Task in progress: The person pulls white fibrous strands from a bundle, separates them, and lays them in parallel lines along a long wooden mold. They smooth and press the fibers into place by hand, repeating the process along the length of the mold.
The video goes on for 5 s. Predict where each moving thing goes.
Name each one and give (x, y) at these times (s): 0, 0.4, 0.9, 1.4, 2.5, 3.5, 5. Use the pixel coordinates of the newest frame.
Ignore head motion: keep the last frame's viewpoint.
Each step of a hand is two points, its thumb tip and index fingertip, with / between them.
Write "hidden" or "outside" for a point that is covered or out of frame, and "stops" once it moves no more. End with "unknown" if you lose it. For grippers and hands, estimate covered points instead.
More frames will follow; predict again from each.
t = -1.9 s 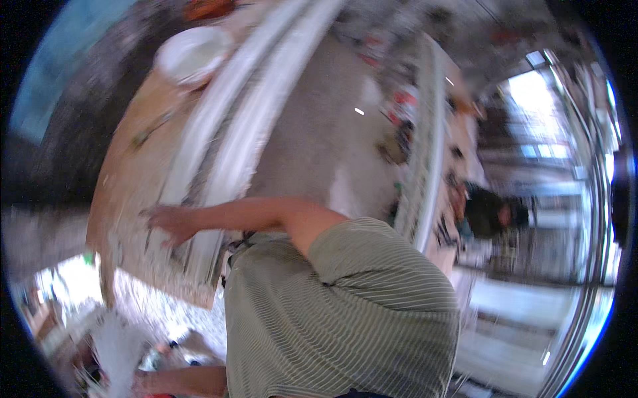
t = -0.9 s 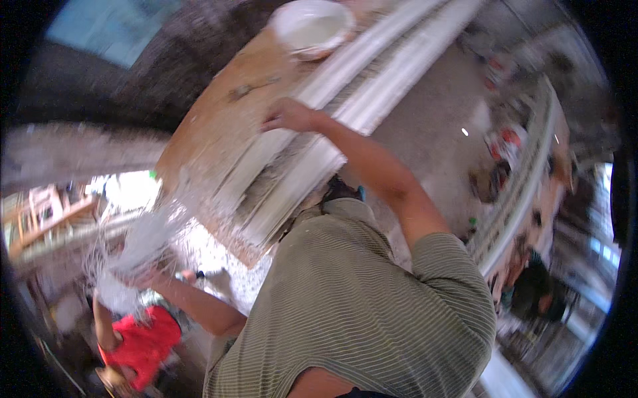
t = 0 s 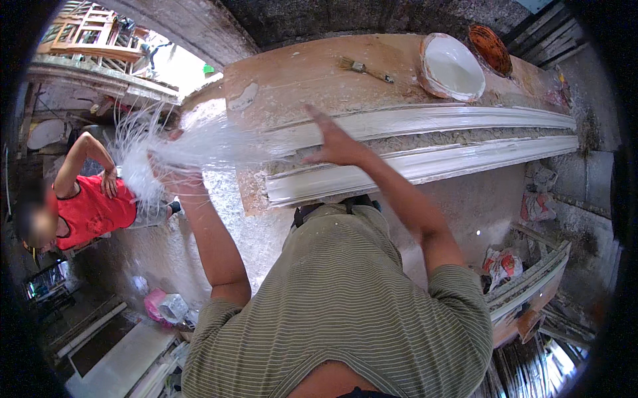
bundle of white fiber strands: (174, 154) (127, 166) (153, 163) (223, 127) (281, 110) (321, 104) (306, 129)
left hand: (152, 157)/(160, 144) (122, 163)/(119, 150) (129, 166)/(139, 145) (178, 126)/(194, 108) (239, 98)/(257, 83) (275, 86)/(297, 72) (266, 120)/(280, 105)
right hand: (306, 153)/(308, 110) (292, 132)/(289, 130) (288, 156)/(291, 116) (370, 131)/(366, 127) (374, 137)/(365, 116) (372, 138)/(366, 108) (421, 155)/(408, 118)

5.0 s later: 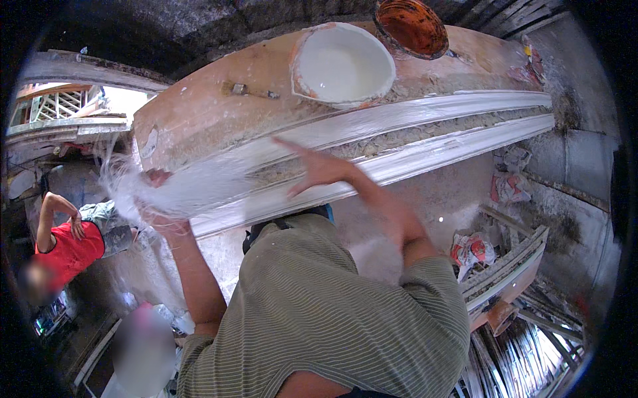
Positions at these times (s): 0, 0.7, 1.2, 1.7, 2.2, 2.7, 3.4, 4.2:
bundle of white fiber strands: (169, 192) (132, 216) (170, 201) (226, 153) (272, 158) (300, 175) (305, 159) (225, 191)
left hand: (134, 198)/(141, 181) (110, 224)/(114, 212) (137, 199)/(146, 184) (188, 150)/(197, 130) (235, 155)/(242, 135) (257, 174)/(271, 155) (270, 154)/(277, 133) (187, 194)/(197, 187)
right hand: (293, 189)/(281, 145) (355, 131)/(354, 117) (235, 220)/(225, 179) (375, 154)/(372, 147) (469, 106)/(466, 105) (471, 105)/(470, 87) (438, 132)/(429, 117) (459, 109)/(457, 105)

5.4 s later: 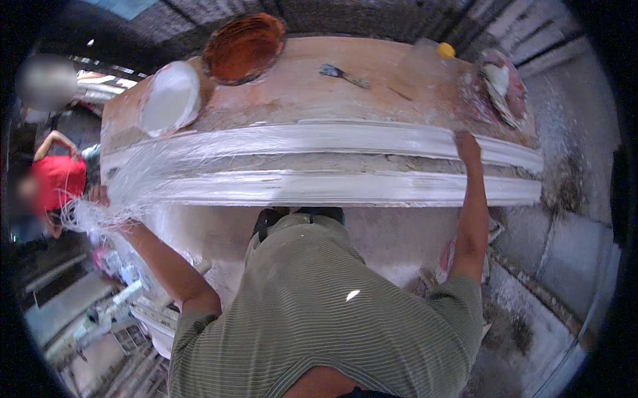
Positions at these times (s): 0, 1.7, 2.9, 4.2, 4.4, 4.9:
bundle of white fiber strands: (120, 199) (127, 207) (136, 211) (143, 242) (144, 236) (142, 216)
left hand: (88, 197)/(94, 202) (103, 215)/(109, 220) (108, 213)/(113, 219) (119, 246)/(119, 246) (121, 241)/(121, 241) (114, 216)/(117, 220)
right hand: (459, 141)/(461, 140) (113, 149)/(114, 145) (212, 132)/(206, 123) (168, 160)/(167, 157) (184, 142)/(184, 137) (213, 136)/(218, 127)

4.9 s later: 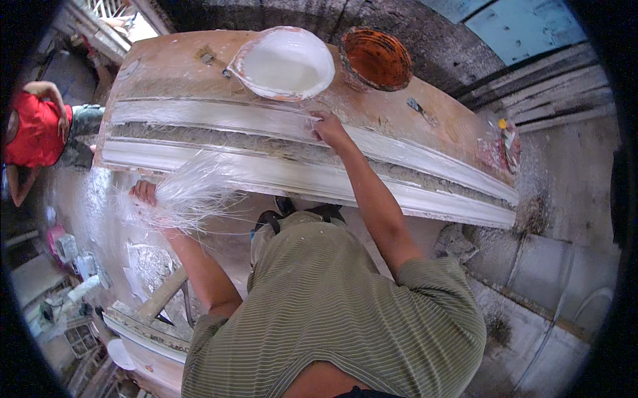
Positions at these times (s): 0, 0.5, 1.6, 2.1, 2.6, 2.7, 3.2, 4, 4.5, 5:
bundle of white fiber strands: (177, 199) (172, 199) (177, 201) (257, 137) (368, 130) (365, 127) (340, 118) (409, 161) (432, 153) (376, 170)
left hand: (129, 191)/(134, 197) (128, 189)/(135, 194) (127, 192)/(129, 195) (195, 92)/(200, 99) (350, 85)/(360, 91) (353, 92)/(363, 90) (337, 106)/(339, 92) (405, 152)/(401, 140) (439, 148)/(431, 134) (374, 163)/(371, 144)
right hand: (307, 124)/(308, 117) (343, 148)/(353, 140) (393, 128)/(391, 127) (323, 195)/(330, 144) (451, 175)/(445, 171) (466, 177)/(461, 175) (462, 184)/(469, 166) (471, 188)/(467, 185) (497, 189)/(493, 186) (499, 190)/(499, 189)

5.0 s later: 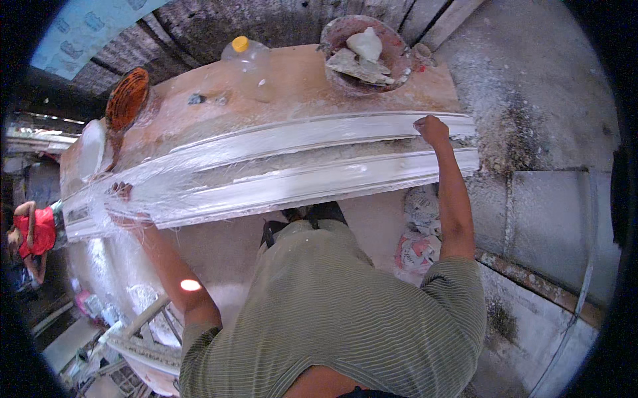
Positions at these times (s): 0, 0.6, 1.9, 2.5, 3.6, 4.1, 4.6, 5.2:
bundle of white fiber strands: (135, 197) (186, 185) (317, 127) (289, 137) (282, 135) (265, 139) (303, 119) (191, 165)
left hand: (113, 200)/(115, 184) (180, 203)/(161, 171) (296, 117)/(303, 102) (268, 132)/(277, 116) (244, 128)/(262, 107) (230, 130)/(243, 111) (281, 106)/(293, 87) (165, 162)/(178, 142)
right hand: (412, 123)/(415, 122) (449, 122)/(452, 121) (464, 127)/(460, 125) (467, 122)/(466, 122) (434, 129)/(429, 124) (461, 138)/(458, 118) (379, 145)/(366, 129) (399, 135)/(399, 110)

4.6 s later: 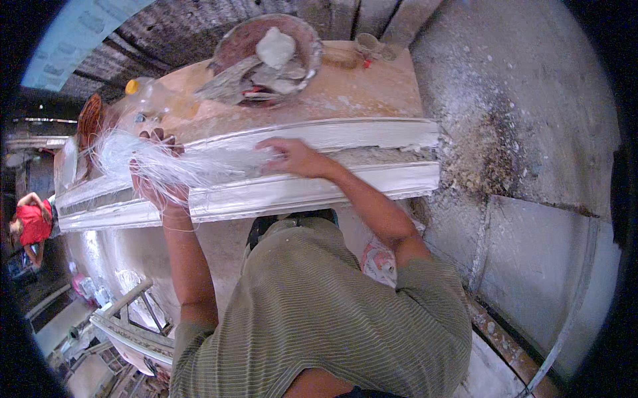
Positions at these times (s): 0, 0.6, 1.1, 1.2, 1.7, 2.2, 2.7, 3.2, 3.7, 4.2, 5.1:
bundle of white fiber strands: (158, 162) (119, 190) (124, 173) (120, 175) (99, 189) (107, 199) (120, 249) (99, 226) (62, 209) (44, 211) (60, 200)
left hand: (134, 158)/(147, 134) (102, 188)/(107, 173) (104, 169)/(109, 154) (100, 172)/(105, 157) (73, 198)/(75, 186) (82, 224)/(86, 202) (96, 249)/(96, 241) (82, 227)/(83, 217) (51, 210)/(54, 197) (35, 215)/(36, 205) (54, 202)/(55, 188)
right hand: (266, 168)/(260, 149) (314, 149)/(315, 119) (210, 175)/(212, 157) (230, 161)/(233, 150) (263, 148)/(260, 141) (402, 136)/(402, 129) (294, 139)/(292, 135) (133, 189)/(131, 189) (111, 184)/(116, 181) (158, 163)/(160, 157) (127, 182)/(129, 174)

